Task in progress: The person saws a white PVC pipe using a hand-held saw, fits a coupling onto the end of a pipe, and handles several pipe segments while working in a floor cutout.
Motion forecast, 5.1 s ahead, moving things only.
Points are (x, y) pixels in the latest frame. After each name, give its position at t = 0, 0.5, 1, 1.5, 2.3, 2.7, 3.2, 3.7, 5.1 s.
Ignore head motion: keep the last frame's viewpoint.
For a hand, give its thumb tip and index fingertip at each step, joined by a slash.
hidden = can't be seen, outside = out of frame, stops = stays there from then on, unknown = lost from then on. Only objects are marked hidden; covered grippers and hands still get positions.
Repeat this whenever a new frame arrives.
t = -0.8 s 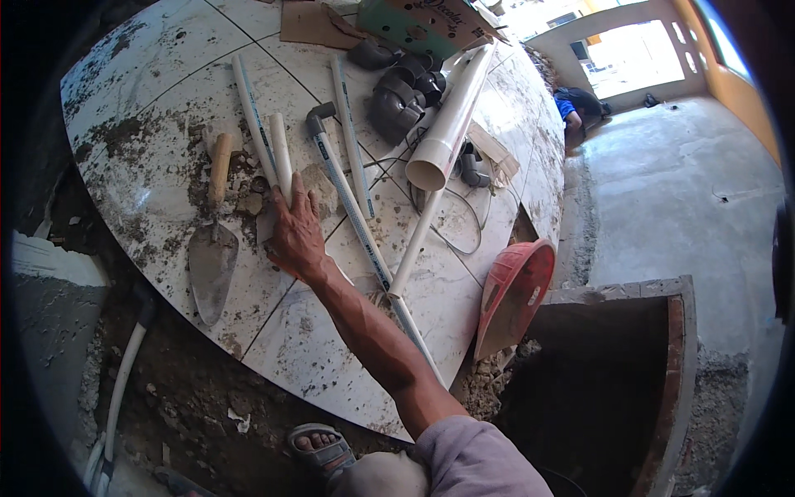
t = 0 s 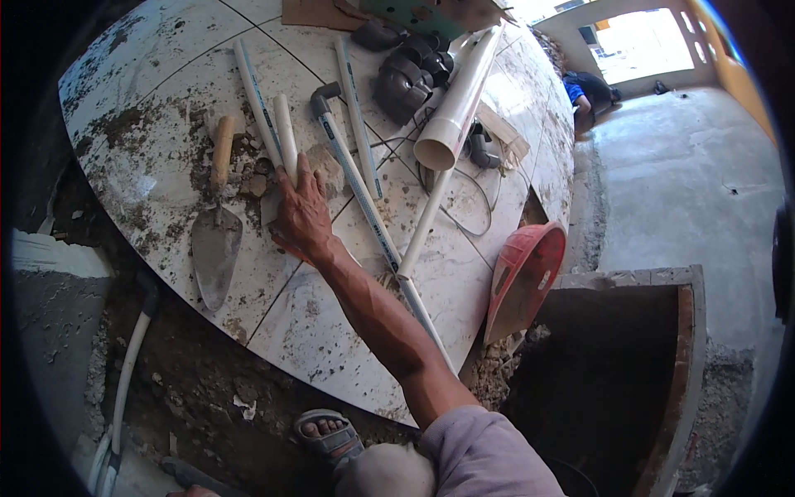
short white PVC pipe segment: (289, 152) (289, 152) (289, 152) (292, 151) (320, 155) (360, 181) (344, 185) (347, 193) (378, 216)
left hand: outside outside outside outside outside outside outside outside (194, 388)/(198, 397)
right hand: (289, 204)/(285, 168) (291, 192)/(283, 167) (289, 191)/(283, 167) (293, 191)/(285, 164) (313, 190)/(321, 165) (356, 217)/(367, 200) (345, 226)/(361, 199) (345, 224)/(352, 209) (417, 265)/(450, 244)

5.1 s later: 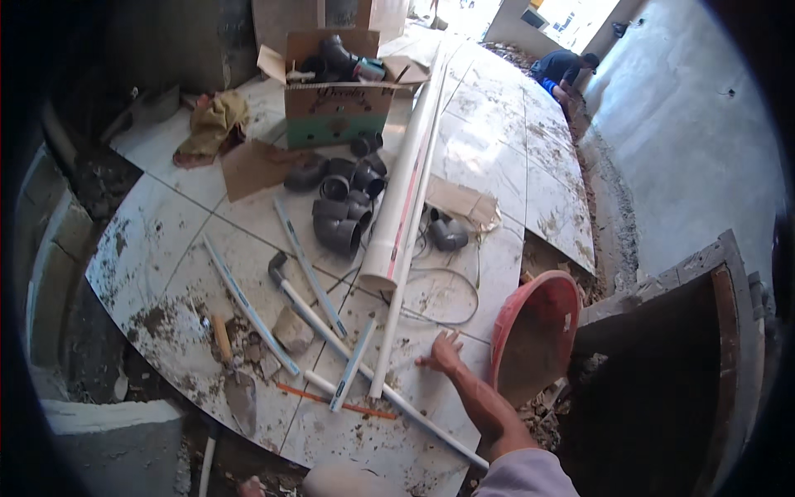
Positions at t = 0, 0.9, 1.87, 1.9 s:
left hand: (259, 480)/(262, 486) (220, 478)/(226, 485) (153, 486)/(155, 466) (151, 488)/(156, 467)

